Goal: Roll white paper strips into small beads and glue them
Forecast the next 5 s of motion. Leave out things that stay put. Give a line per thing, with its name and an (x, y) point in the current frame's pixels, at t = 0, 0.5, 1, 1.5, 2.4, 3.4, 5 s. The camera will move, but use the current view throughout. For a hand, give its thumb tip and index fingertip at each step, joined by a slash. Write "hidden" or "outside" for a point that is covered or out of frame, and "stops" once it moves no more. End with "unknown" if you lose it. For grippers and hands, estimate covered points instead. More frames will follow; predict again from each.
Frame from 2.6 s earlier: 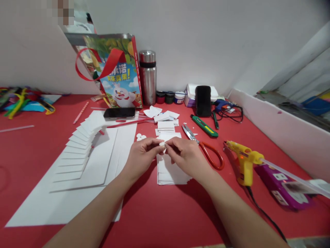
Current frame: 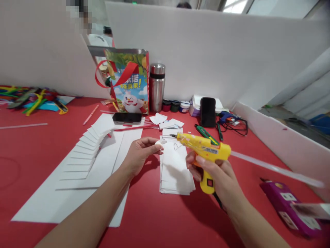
yellow hot glue gun: (207, 150) (195, 159) (194, 160) (193, 160) (197, 159) (194, 160) hidden
small white rolled paper piece: (160, 143) (162, 145) (162, 146) (162, 145) (163, 145) (163, 147) (167, 149)
left hand: (147, 144)/(146, 142) (151, 147)/(148, 145) (151, 148)/(150, 144) (150, 146)/(149, 144) (151, 148)/(151, 143) (151, 148)/(152, 142) (154, 150)/(153, 145)
right hand: (181, 155)/(175, 160) (173, 165)/(171, 175) (171, 165)/(171, 178) (170, 165)/(172, 177) (173, 164)/(171, 174) (171, 165)/(169, 177) unknown

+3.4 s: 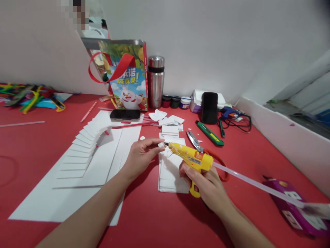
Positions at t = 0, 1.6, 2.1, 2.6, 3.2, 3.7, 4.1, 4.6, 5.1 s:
yellow hot glue gun: (194, 159) hidden (252, 164) stops
small white rolled paper piece: (162, 145) (167, 148) (167, 149) (168, 147) (169, 150) (168, 150) (166, 150) stops
left hand: (149, 146)/(151, 140) (153, 148)/(152, 143) (152, 148)/(153, 146) (151, 148)/(153, 144) (155, 153)/(156, 148) (155, 152)/(156, 148) (154, 151)/(155, 148) (154, 151)/(153, 147) (155, 151)/(151, 147)

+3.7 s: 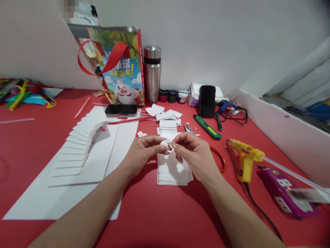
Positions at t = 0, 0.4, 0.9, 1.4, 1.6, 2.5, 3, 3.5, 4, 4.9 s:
left hand: (153, 146)/(154, 142) (153, 145)/(153, 142) (153, 145)/(151, 141) (153, 145)/(150, 141) (153, 147)/(150, 142) (151, 146)/(149, 142) (148, 141)/(145, 140) (148, 140)/(146, 140) (149, 139)/(146, 140) (149, 146)/(145, 138)
right hand: (156, 143)/(160, 144) (157, 146)/(157, 147) (155, 146)/(156, 147) (156, 146)/(154, 148) (156, 147)/(154, 148) (161, 149)/(154, 147) (158, 147)/(154, 143) (155, 148)/(150, 142) (158, 150)/(147, 146) (165, 152)/(152, 147)

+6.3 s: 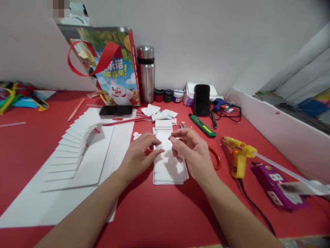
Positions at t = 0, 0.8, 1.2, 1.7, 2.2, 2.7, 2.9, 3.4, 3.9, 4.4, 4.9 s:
small white rolled paper piece: (158, 147) (161, 144) (161, 147) (163, 145) (165, 145) (162, 148) (162, 148) (164, 149) (165, 150) (167, 151) (166, 146)
left hand: (148, 148)/(147, 145) (148, 147)/(146, 143) (151, 150)/(148, 147) (148, 146)/(151, 143) (149, 148)/(150, 139) (150, 150)/(149, 141) (150, 150)/(148, 139) (149, 150)/(149, 137) (149, 151)/(149, 134) (152, 154)/(153, 135) (150, 149)/(151, 141)
right hand: (158, 138)/(161, 137) (155, 139)/(151, 138) (150, 144)/(150, 145) (152, 140)/(153, 145) (154, 136)/(156, 142) (147, 143)/(149, 145) (146, 143)/(148, 146) (145, 144)/(147, 146) (145, 144)/(147, 147) (155, 135)/(151, 140) (157, 140)/(158, 141)

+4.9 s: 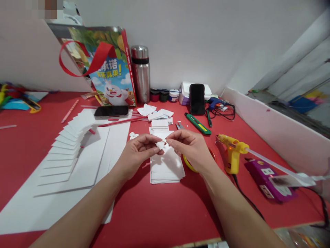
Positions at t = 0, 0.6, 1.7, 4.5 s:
yellow hot glue gun: (234, 147) (234, 147) (234, 147) (193, 165)
right hand: (152, 139)/(154, 140) (148, 146)/(147, 147) (213, 166)/(222, 169) (168, 173)/(171, 188)

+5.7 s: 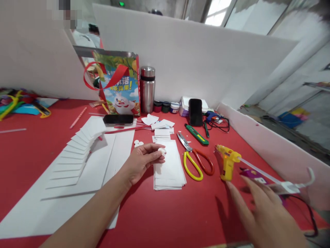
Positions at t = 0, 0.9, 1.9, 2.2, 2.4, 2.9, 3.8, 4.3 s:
left hand: (149, 152)/(149, 146) (145, 148)/(146, 146) (147, 154)/(149, 150) (147, 155)/(150, 150) (148, 155)/(151, 148) (144, 146)/(148, 141) (148, 150)/(147, 140) (147, 154)/(147, 142)

